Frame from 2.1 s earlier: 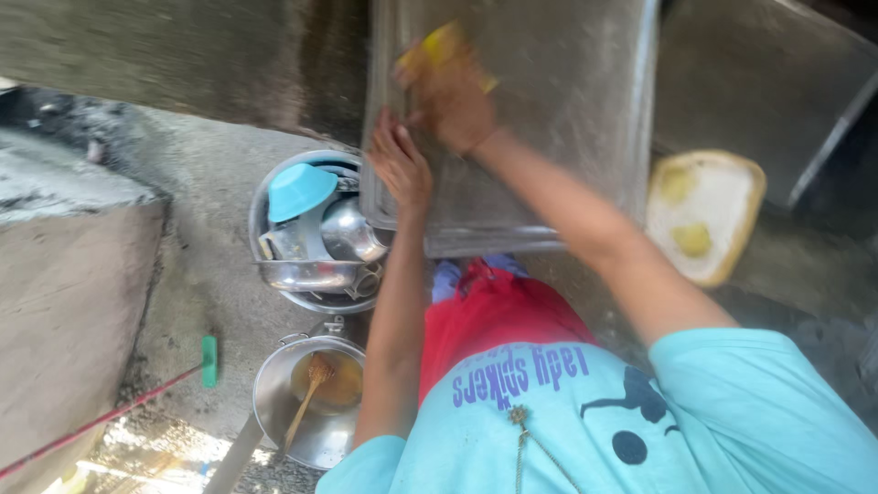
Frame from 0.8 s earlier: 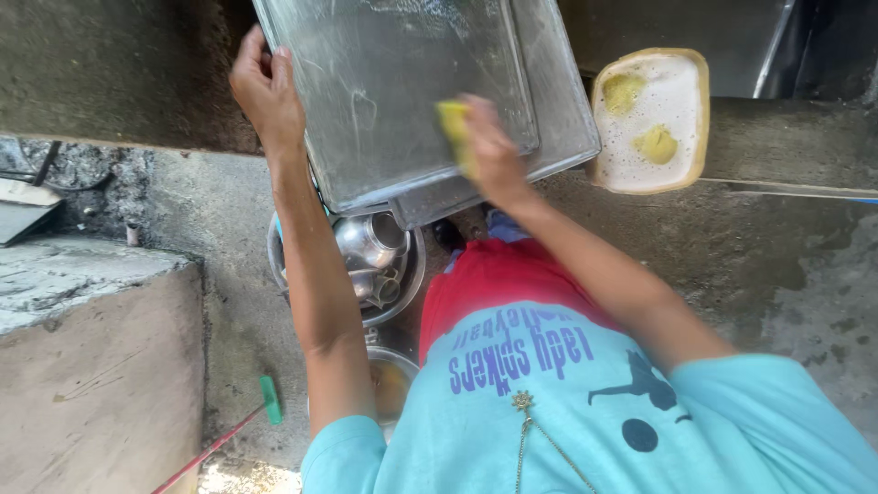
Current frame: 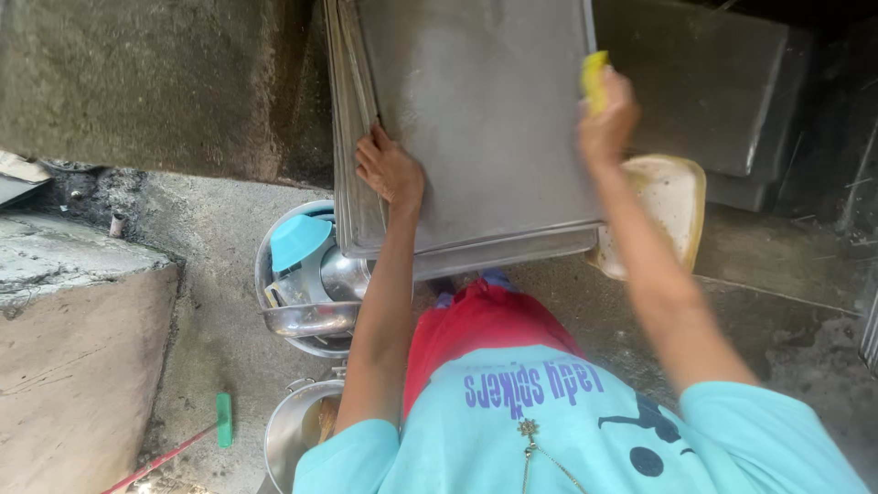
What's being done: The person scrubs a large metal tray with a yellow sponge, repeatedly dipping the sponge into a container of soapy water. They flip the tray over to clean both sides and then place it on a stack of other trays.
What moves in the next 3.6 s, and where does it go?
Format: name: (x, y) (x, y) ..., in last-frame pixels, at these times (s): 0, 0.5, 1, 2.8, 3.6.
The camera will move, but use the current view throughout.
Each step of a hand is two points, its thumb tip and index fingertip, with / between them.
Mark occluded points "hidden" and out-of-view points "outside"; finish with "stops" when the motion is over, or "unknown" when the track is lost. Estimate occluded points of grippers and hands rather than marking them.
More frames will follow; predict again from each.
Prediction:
large metal baking tray: (480, 96) (480, 79) (471, 64) (468, 98) (508, 71)
yellow sponge with dark green pad: (594, 80) (413, 16) outside (435, 111) (572, 206)
left hand: (396, 145)/(377, 124) (395, 142)/(374, 121) (387, 140)/(367, 123) (357, 86)/(345, 56) (480, 232)/(495, 203)
right hand: (573, 103)/(589, 70) (429, 51)/(416, 33) outside (433, 128)/(424, 99) (606, 183)/(567, 169)

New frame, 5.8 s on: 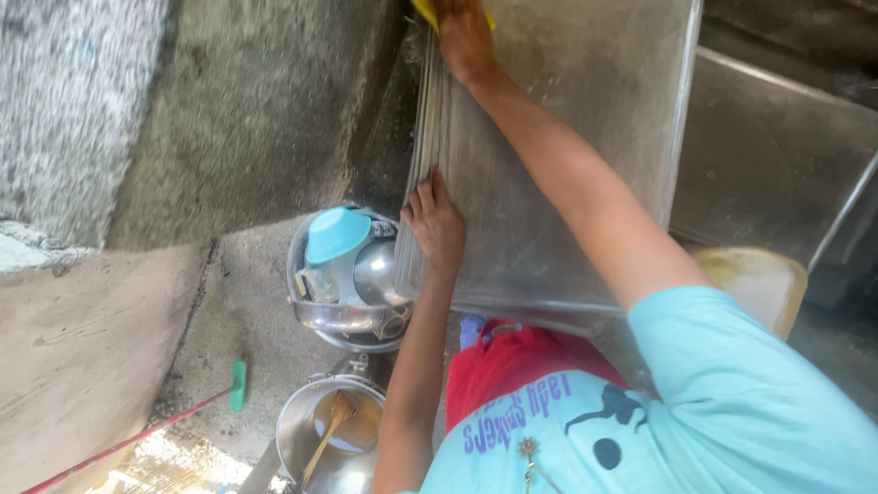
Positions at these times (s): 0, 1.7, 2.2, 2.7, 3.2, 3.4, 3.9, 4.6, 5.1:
large metal baking tray: (562, 144) (562, 179) (554, 172) (675, 320) (590, 230) (600, 218) (602, 179) (614, 202) (592, 235)
yellow sponge with dark green pad: (446, 11) (680, 191) (564, 265) (561, 303) (556, 356) (686, 185) (590, 66) (516, 171) (656, 353)
left hand: (440, 198)/(432, 170) (443, 197)/(440, 173) (436, 192)/(433, 160) (628, 302)/(596, 234) (473, 239)/(461, 204) (470, 237)/(457, 206) (468, 218)/(453, 196) (463, 203)/(456, 188) (462, 214)/(467, 190)
right hand: (449, 44)/(437, 17) (664, 197)/(662, 171) (533, 248)/(531, 224) unknown

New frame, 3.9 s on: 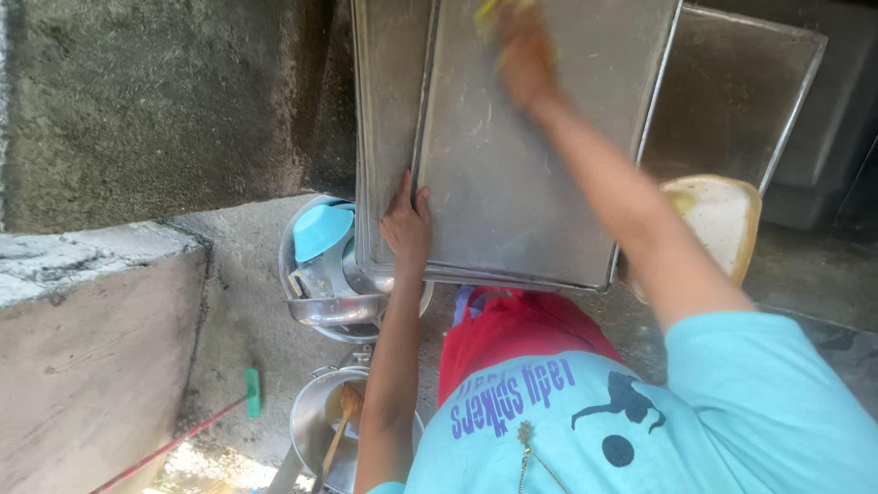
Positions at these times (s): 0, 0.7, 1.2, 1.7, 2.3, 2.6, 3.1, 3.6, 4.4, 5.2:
large metal baking tray: (538, 130) (555, 146) (535, 178) (512, 155) (558, 163) (691, 204) (675, 122) (715, 129) stops
large metal baking tray: (489, 142) (489, 142) (489, 142) (489, 142) (489, 142) (489, 142) (489, 142) (489, 142) (489, 142) (493, 163)
yellow sponge with dark green pad: (505, 25) (450, 129) (607, 277) (516, 68) (719, 222) (729, 248) stops
worn yellow sponge: (678, 202) (678, 202) (678, 202) (678, 202) (678, 202) (678, 202) (678, 202) (678, 202) (673, 210) (626, 209)
left hand: (425, 194)/(408, 175) (419, 180)/(411, 167) (418, 190)/(417, 166) (404, 200)/(400, 180) (472, 222)/(471, 190) (615, 231)/(645, 215) (686, 158)/(730, 154) (611, 162)/(639, 127) (622, 260)/(651, 233) (429, 176)/(418, 148)
right hand: (517, 41)/(514, 15) (448, 159)/(431, 148) (606, 275)/(596, 268) (471, 124)/(459, 91) (705, 231)/(702, 225) (635, 248)/(657, 203) (674, 277)/(695, 257) (687, 282)/(686, 263) (639, 214)/(670, 185) (602, 231)/(606, 199)

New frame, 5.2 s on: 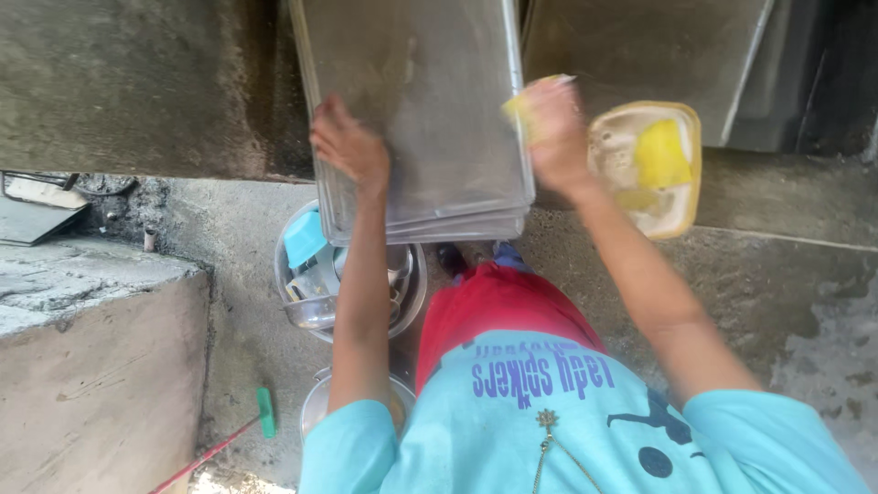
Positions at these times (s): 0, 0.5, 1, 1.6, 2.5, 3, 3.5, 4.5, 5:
large metal baking tray: (412, 96) (411, 66) (392, 48) (396, 73) (433, 138) (355, 175) (426, 115) (406, 41) (439, 41)
worn yellow sponge: (532, 110) (423, 96) outside (366, 65) (515, 155) (355, 166) (434, 182) (407, 164) (394, 156)
left hand: (365, 127)/(348, 99) (354, 143)/(321, 127) (351, 136)/(315, 121) (346, 131)/(304, 124) (340, 133)/(335, 116) (359, 109)/(374, 110) (357, 174)/(338, 151) (355, 149)/(328, 137) (354, 142)/(344, 124)
right hand: (526, 145)/(521, 113) (433, 71)/(429, 48) outside (360, 110)/(354, 70) (524, 157)/(521, 136) (404, 173)/(397, 142) (436, 169)/(433, 153) unknown

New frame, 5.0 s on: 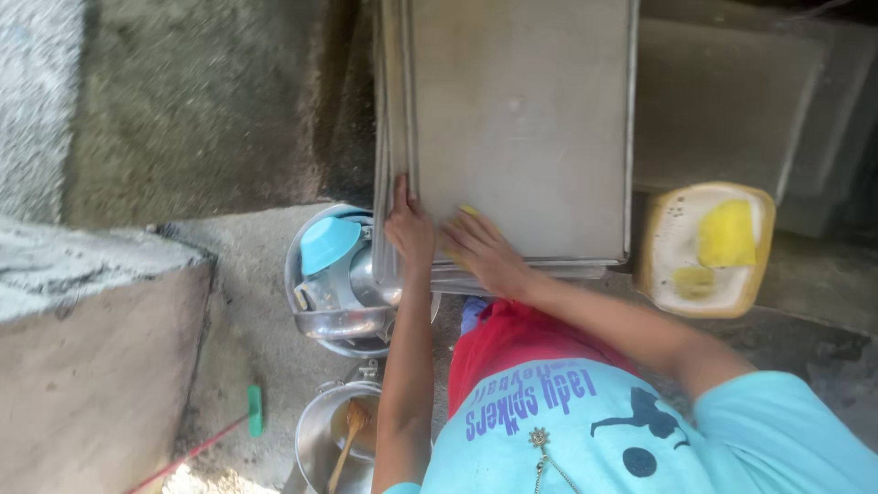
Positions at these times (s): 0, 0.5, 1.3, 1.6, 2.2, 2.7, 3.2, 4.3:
large metal baking tray: (521, 117) (494, 132) (455, 114) (440, 114) (640, 111) (699, 110) (746, 109) (746, 109)
large metal baking tray: (536, 160) (536, 160) (536, 160) (536, 160) (536, 160) (536, 160) (536, 160) (461, 119)
worn yellow sponge: (464, 226) (506, 26) (596, 177) (679, 261) (728, 272) (749, 303) (718, 252) (343, 41)
left hand: (412, 195)/(403, 176) (415, 205)/(407, 183) (394, 201)/(382, 188) (409, 211)/(402, 190) (699, 212)/(788, 184) (702, 188)/(751, 167) (674, 140)/(694, 96) (382, 196)/(369, 176)
right hand: (469, 244)/(454, 223) (477, 50)/(472, 18) (601, 184)/(609, 155) (678, 264)/(683, 243) (748, 272)/(745, 250) (764, 310)/(764, 284) (767, 243)/(733, 216) (339, 75)/(339, 35)

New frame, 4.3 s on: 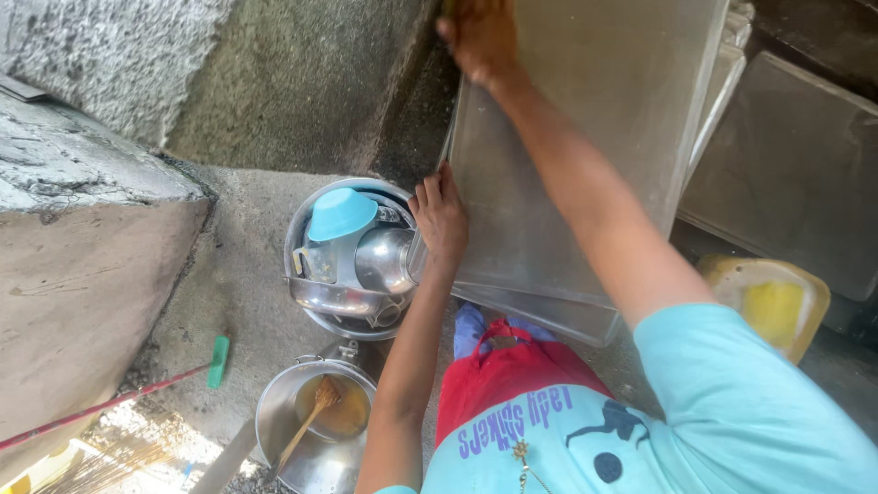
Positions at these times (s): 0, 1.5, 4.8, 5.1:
large metal baking tray: (576, 144) (614, 272) (610, 176) (585, 166)
worn yellow sponge: (460, 14) (740, 302) hidden (659, 253)
left hand: (448, 190)/(442, 166) (518, 209)/(496, 175) (469, 210)/(464, 191) (461, 191)/(451, 172)
right hand: (442, 48)/(457, 7) (750, 284)/(734, 252) (731, 123)/(756, 91) (661, 260)/(687, 233)

